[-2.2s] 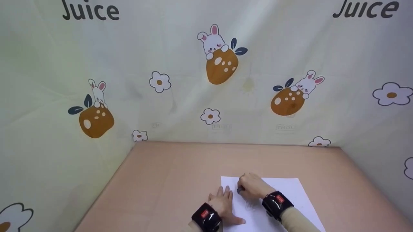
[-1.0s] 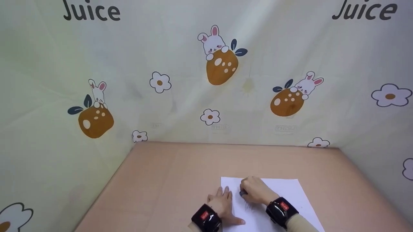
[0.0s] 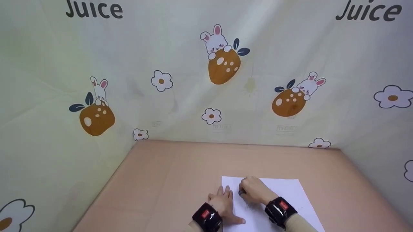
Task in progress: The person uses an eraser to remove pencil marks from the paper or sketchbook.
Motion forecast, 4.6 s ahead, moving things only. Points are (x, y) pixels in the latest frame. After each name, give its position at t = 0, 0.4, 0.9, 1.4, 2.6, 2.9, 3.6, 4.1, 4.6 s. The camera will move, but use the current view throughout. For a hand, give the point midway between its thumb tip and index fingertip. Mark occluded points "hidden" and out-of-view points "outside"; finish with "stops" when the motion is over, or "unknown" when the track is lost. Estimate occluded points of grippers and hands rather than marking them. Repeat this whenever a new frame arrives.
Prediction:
small dark gray eraser: (241, 192) (242, 198) (243, 191) (242, 191) (246, 199) stops
right hand: (241, 197) (242, 201) (242, 196) (242, 195) (244, 203) stops

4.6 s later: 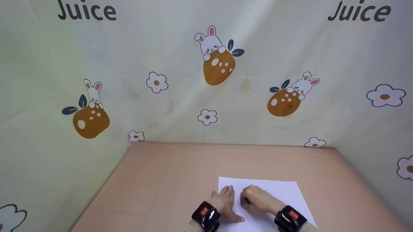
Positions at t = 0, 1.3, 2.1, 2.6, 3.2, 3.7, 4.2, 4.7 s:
small dark gray eraser: (243, 201) (246, 201) (246, 198) (245, 184) stops
right hand: (242, 206) (245, 204) (243, 199) (243, 187) (241, 191) (242, 191) stops

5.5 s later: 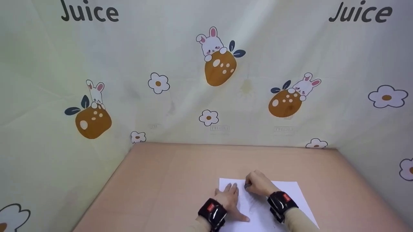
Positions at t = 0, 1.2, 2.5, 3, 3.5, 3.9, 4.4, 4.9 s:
small dark gray eraser: (247, 185) hidden (250, 187) (248, 189) (250, 201) (249, 203) (249, 206) (250, 201)

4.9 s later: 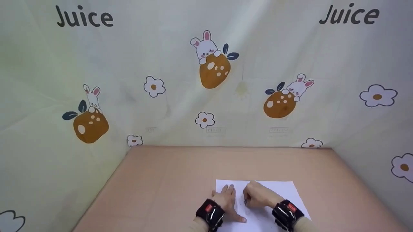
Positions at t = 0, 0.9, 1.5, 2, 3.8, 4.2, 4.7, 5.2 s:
small dark gray eraser: (246, 202) (244, 204) (246, 214) (248, 207) (248, 205) (246, 206) (246, 196) (246, 193)

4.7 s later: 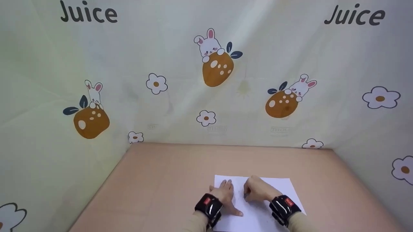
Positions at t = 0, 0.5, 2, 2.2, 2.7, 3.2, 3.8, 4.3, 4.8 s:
small dark gray eraser: (246, 195) (246, 192) (249, 190) (249, 184) (247, 183) (247, 188) (247, 194) stops
right hand: (244, 202) (245, 198) (247, 191) (248, 186) (246, 186) (246, 191) (247, 194) stops

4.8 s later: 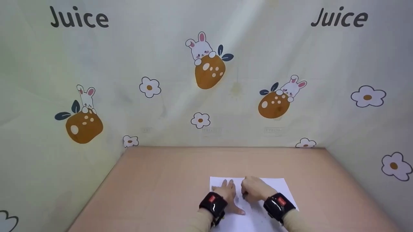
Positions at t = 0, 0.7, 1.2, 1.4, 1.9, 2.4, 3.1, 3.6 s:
small dark gray eraser: (245, 195) (243, 188) (246, 192) (247, 184) (247, 189) (246, 190) (244, 191) (247, 190)

